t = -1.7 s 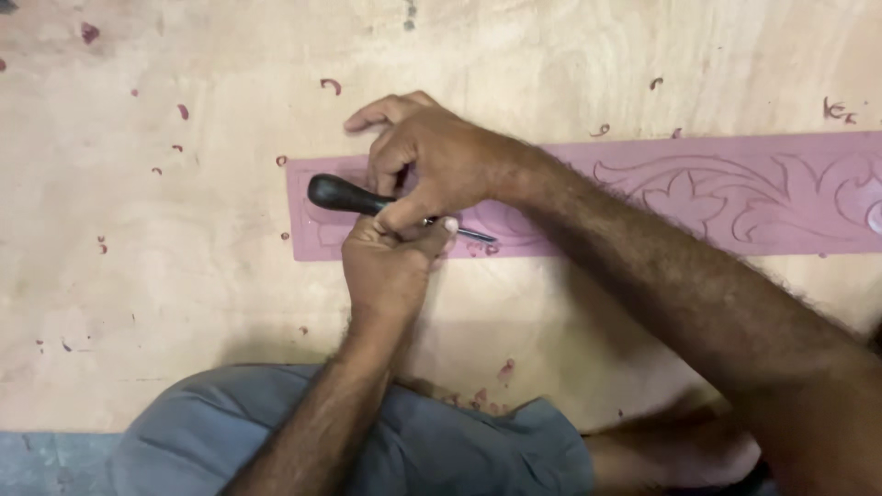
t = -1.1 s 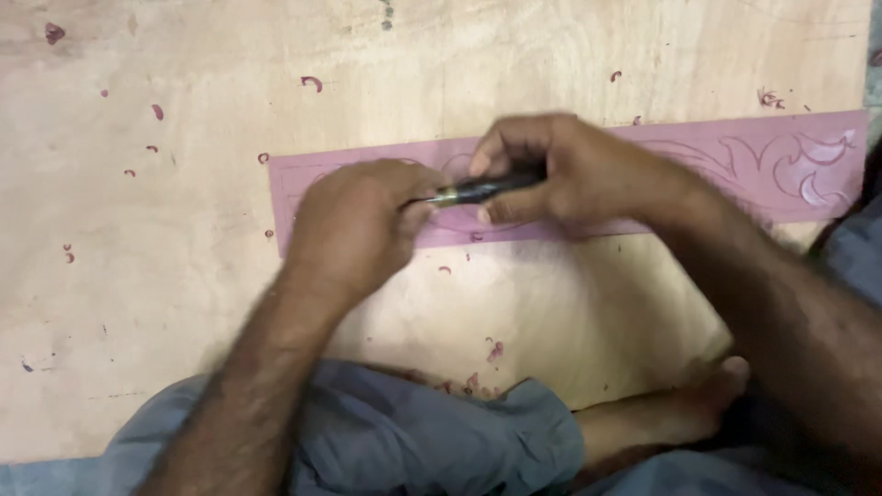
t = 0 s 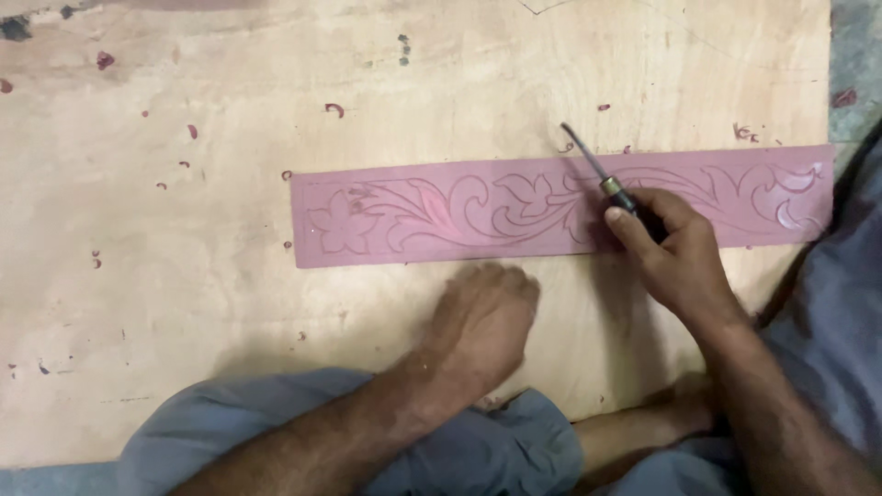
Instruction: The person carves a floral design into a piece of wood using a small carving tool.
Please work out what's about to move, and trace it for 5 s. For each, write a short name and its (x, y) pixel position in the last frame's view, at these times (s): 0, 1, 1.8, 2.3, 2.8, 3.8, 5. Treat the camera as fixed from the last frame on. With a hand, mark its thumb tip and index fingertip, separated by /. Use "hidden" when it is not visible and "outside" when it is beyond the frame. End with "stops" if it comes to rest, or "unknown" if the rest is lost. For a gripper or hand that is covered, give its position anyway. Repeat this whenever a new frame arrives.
black-handled carving tool with brass collar: (619, 196) (662, 135) (600, 181) stops
brown-handled steel gouge: hidden outside outside hidden hidden (563, 332) (561, 336)
left hand: (503, 317)/(510, 295) (437, 254)/(440, 189) (488, 373)/(506, 341) (508, 427)/(523, 400) (514, 396)/(516, 377) (508, 304)/(518, 329) (505, 303)/(514, 325)
right hand: (613, 217)/(616, 196) (666, 200)/(704, 160) outside outside unknown

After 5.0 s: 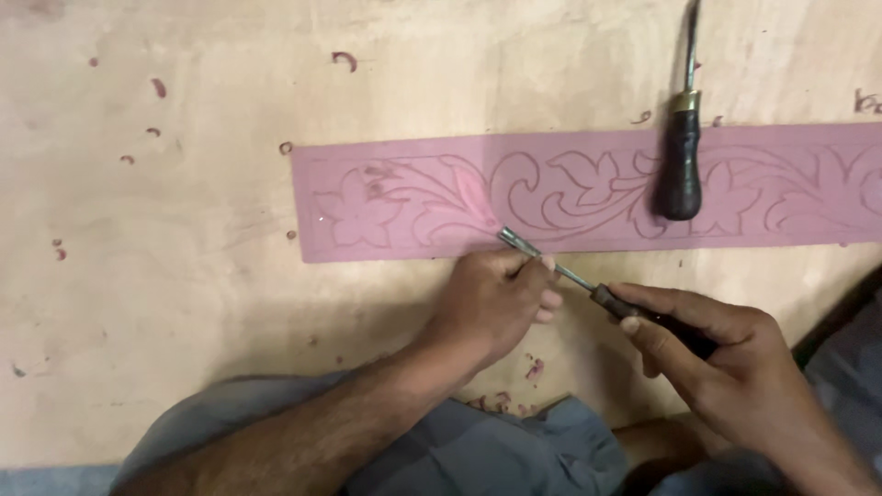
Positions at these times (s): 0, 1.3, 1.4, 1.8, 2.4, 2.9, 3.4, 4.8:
brown-handled steel gouge: (606, 298) (567, 287) (556, 279) (568, 290) (546, 276) (537, 278) (542, 281) (545, 274)
left hand: (543, 260)/(551, 285) (526, 249)/(537, 275) (520, 242)/(532, 269) (530, 253)/(541, 279) (515, 236)/(523, 272) (513, 239)/(516, 274) (515, 237)/(517, 274) (517, 233)/(522, 269)
right hand: (630, 333)/(612, 292) (588, 325)/(581, 285) (580, 321)/(573, 280) (593, 331)/(586, 289) (564, 321)/(563, 280) (556, 324)/(560, 283) (556, 327)/(560, 283) (561, 317)/(560, 274)

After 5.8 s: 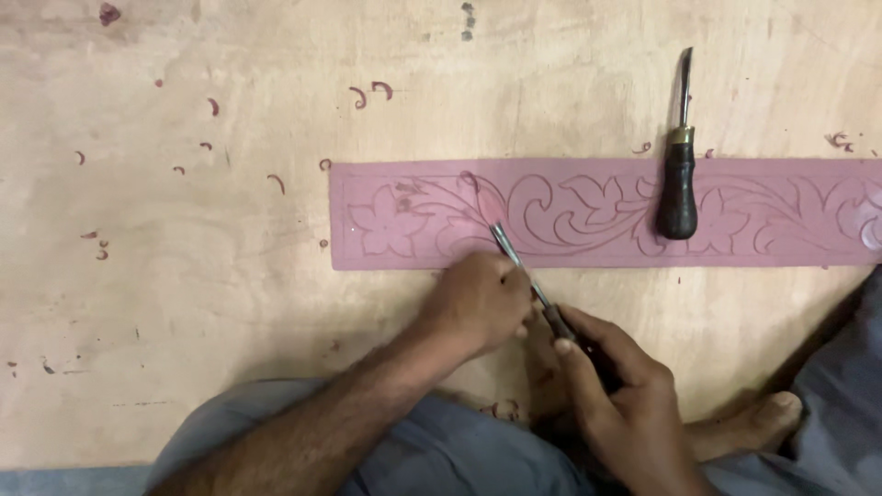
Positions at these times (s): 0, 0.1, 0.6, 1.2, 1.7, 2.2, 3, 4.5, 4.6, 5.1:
brown-handled steel gouge: (550, 310) (550, 313) (532, 300) (537, 288) (545, 283) (544, 285) (588, 273) (552, 287) (553, 287) (554, 279)
left hand: (523, 268)/(523, 301) (523, 270)/(523, 304) (513, 262)/(507, 292) (515, 252)/(513, 285) (519, 250)/(525, 280) (521, 250)/(521, 276) (474, 194)/(403, 80) (516, 236)/(432, 104) (513, 238)/(431, 104) (478, 193)/(419, 99)
right hand: (560, 347)/(560, 311) (559, 348)/(557, 313) (544, 340)/(541, 304) (556, 333)/(554, 294) (558, 328)/(555, 288) (561, 324)/(559, 285) (599, 316)/(598, 274) (564, 319)/(560, 285) (565, 321)/(562, 286) (566, 315)/(563, 277)

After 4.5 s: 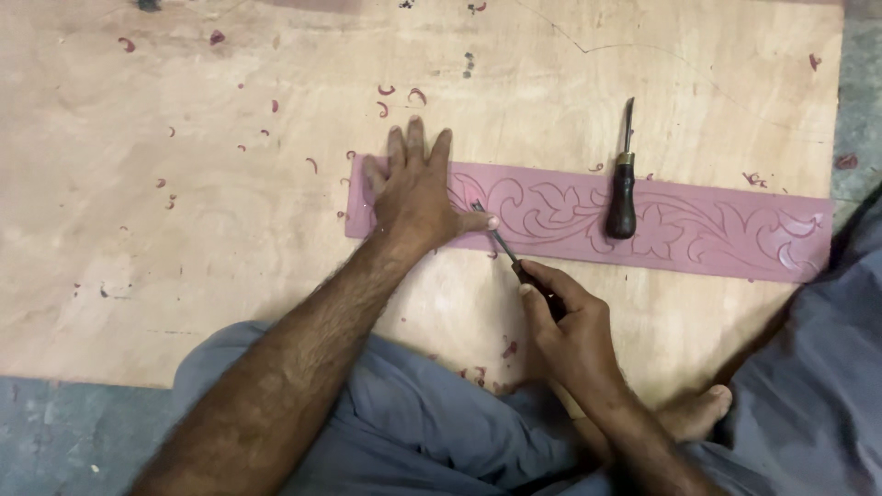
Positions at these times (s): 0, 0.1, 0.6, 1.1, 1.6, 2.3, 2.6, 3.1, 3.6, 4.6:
left hand: (494, 230)/(439, 131) (492, 232)/(438, 130) (468, 197)/(430, 129) (481, 240)/(430, 122) (480, 237)/(432, 121) (483, 238)/(435, 124) (484, 229)/(437, 124) (482, 233)/(432, 122) (482, 230)/(434, 122) (475, 208)/(432, 124)

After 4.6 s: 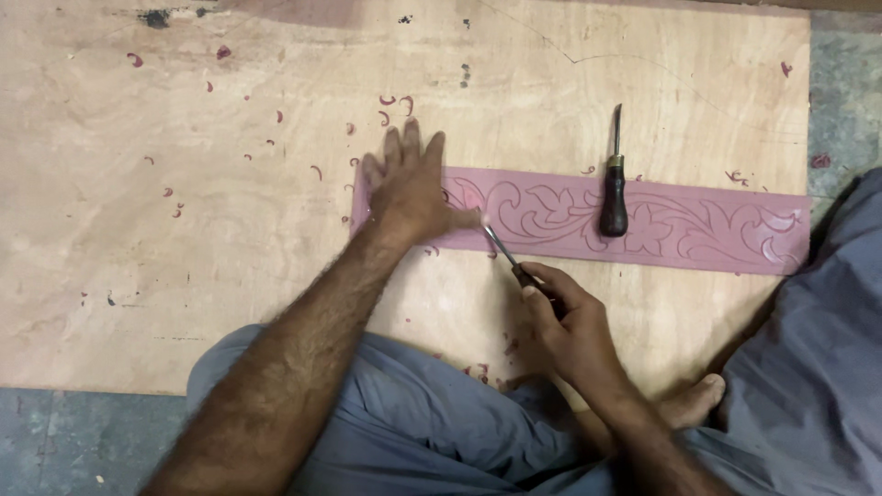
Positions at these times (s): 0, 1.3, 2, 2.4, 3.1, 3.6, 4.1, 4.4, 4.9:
brown-handled steel gouge: (517, 269) (502, 277) (536, 246) (519, 274) (505, 260) (508, 263) (512, 261) (509, 256) (526, 266)
left hand: (474, 214)/(430, 135) (472, 241)/(436, 138) (476, 214)/(432, 126) (465, 205)/(417, 114) (477, 228)/(435, 131) (481, 231)/(435, 132) (477, 229)/(435, 134) (479, 227)/(435, 134) (460, 187)/(431, 138)
right hand: (528, 297)/(522, 272) (510, 304)/(505, 279) (540, 280)/(540, 249) (527, 300)/(523, 274) (515, 288)/(511, 262) (521, 289)/(514, 265) (528, 286)/(518, 262) (526, 281)/(516, 258) (540, 289)/(533, 264)

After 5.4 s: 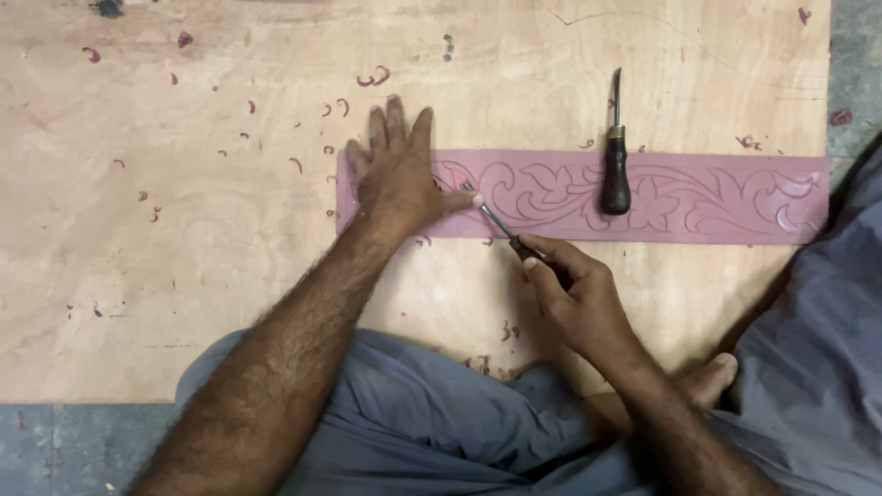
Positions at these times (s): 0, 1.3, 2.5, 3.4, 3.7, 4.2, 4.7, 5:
brown-handled steel gouge: (514, 241) (521, 221) (499, 259) (496, 256) (500, 265) (498, 253) (503, 264) (499, 253)
right hand: (530, 267)/(521, 242) (538, 247)/(530, 218) (508, 291)/(507, 259) (507, 291)/(502, 258) (509, 297)/(504, 263) (512, 290)/(506, 254) (512, 295)/(505, 262) (512, 290)/(505, 255)

